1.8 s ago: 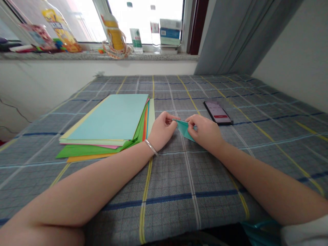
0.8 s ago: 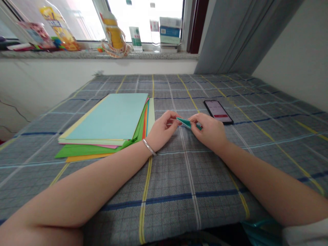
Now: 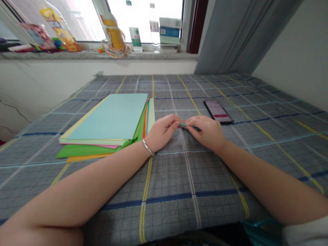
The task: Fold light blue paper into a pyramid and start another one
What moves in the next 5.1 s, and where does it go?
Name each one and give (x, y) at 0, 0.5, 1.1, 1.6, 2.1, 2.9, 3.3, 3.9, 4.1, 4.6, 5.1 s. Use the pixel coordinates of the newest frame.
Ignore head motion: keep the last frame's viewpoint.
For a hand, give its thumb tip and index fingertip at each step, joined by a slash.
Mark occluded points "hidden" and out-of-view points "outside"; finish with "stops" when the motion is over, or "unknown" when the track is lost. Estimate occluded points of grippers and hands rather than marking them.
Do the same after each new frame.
left hand: (179, 123)/(184, 125) (182, 123)/(184, 124) (176, 118)/(181, 121) (178, 124)/(176, 125) (178, 123)/(176, 119) (187, 130)/(186, 113) (187, 130)/(186, 113) (186, 130)/(186, 114) (184, 130)/(187, 114) (179, 124)/(189, 114) (176, 129)/(185, 122)
right hand: (187, 127)/(186, 128) (187, 126)/(187, 127) (191, 128)/(188, 127) (186, 128)/(188, 128) (187, 123)/(191, 128) (183, 126)/(187, 119) (184, 124)/(186, 114) (185, 124)/(185, 114) (190, 123)/(188, 112) (193, 121)/(184, 115) (192, 125)/(182, 122)

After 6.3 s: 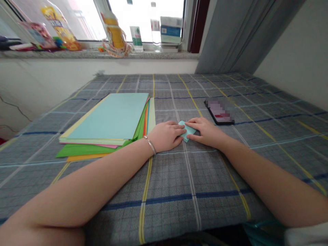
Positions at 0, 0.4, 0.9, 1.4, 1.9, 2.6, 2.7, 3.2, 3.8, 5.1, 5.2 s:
light blue folded origami paper: (187, 131) (187, 131) (188, 132) (187, 131) (186, 131) (185, 130) (184, 130) (184, 125) (185, 124) stops
left hand: (183, 138)/(186, 133) (185, 138)/(184, 135) (185, 137)/(185, 128) (188, 136)/(184, 128) (187, 136)/(178, 134) (185, 139)/(173, 136) (185, 140)/(172, 136) (179, 127)/(173, 131) (180, 118)/(179, 121) (181, 122)/(184, 122) (182, 123)/(184, 122)
right hand: (187, 136)/(183, 125) (186, 138)/(183, 124) (184, 142)/(182, 123) (184, 142)/(185, 127) (190, 139)/(191, 134) (194, 129)/(196, 135) (191, 128)/(197, 134) (190, 123)/(191, 114) (186, 130)/(187, 131) (188, 125)/(188, 122) (188, 125)/(188, 123)

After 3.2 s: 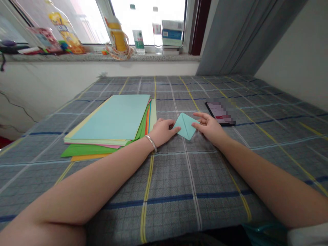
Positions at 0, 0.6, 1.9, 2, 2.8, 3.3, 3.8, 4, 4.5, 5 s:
light blue folded origami paper: (186, 126) (186, 125) (187, 123) (187, 124) (187, 124) (187, 126) (186, 125) (187, 124) (187, 120) (189, 129)
left hand: (180, 129)/(175, 132) (181, 119)/(180, 122) (183, 123)/(185, 123) (183, 124)/(185, 123) (183, 123)/(185, 123) (187, 127)/(187, 124) (187, 127)/(185, 127) (187, 127)/(186, 128) (182, 121)/(183, 124) (178, 121)/(184, 123)
right hand: (191, 124)/(192, 115) (187, 131)/(188, 132) (189, 126)/(189, 123) (190, 126)/(189, 125) (191, 125)/(191, 125) (190, 128)/(189, 127) (189, 127)/(186, 127) (190, 127)/(187, 128) (194, 122)/(193, 124) (200, 121)/(198, 121)

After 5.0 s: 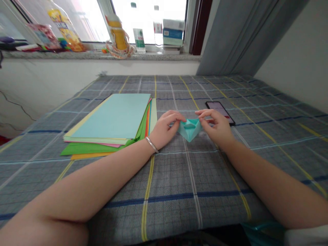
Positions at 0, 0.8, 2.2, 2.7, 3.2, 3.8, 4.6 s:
left hand: (179, 120)/(185, 122) (181, 125)/(179, 125) (177, 125)/(172, 125) (182, 129)/(180, 126) (186, 134)/(183, 133) (184, 132)/(182, 129) (173, 121)/(169, 125)
right hand: (200, 120)/(199, 120) (208, 118)/(203, 119) (206, 119)/(212, 128) (201, 129)/(194, 127) (192, 132)/(191, 133) (192, 132)/(193, 130) (196, 123)/(198, 127)

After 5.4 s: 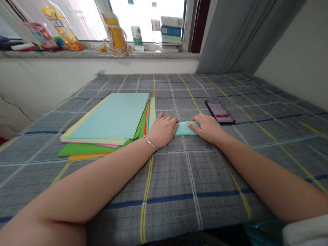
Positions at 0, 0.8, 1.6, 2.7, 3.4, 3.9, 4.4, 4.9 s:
light blue folded origami paper: (186, 128) (185, 130) (187, 126) (185, 116) (185, 118) (185, 117) (188, 118) (190, 117)
left hand: (178, 125)/(177, 123) (183, 131)/(183, 120) (179, 122)/(177, 110) (175, 119)/(156, 96) (180, 120)/(176, 114) (181, 119)/(174, 116) (180, 119)/(175, 116) (171, 108)/(169, 113)
right hand: (188, 125)/(191, 123) (185, 131)/(184, 119) (195, 120)/(190, 120) (197, 123)/(199, 114) (198, 120)/(200, 120) (211, 108)/(213, 111) (196, 119)/(199, 119) (200, 119)/(202, 119)

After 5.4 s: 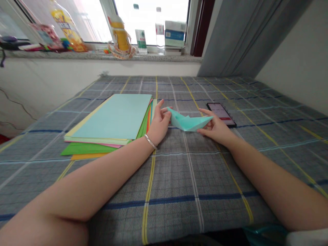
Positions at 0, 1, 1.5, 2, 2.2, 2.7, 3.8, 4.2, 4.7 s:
light blue folded origami paper: (188, 122) (193, 115) (193, 114) (194, 113) (192, 120) (185, 122) (202, 101) stops
left hand: (172, 111)/(165, 100) (187, 124)/(184, 123) (186, 116)/(188, 122) (186, 120)/(188, 122) (181, 124)/(184, 124) (175, 128)/(177, 127) (175, 129)/(177, 126) (175, 129)/(177, 126) (166, 122)/(165, 116)
right hand: (197, 131)/(197, 112) (198, 127)/(198, 121) (202, 122)/(202, 122) (200, 124)/(201, 123) (200, 125)/(199, 124) (195, 133)/(194, 129) (209, 106)/(210, 106) (206, 107)/(210, 98) (183, 131)/(180, 123)

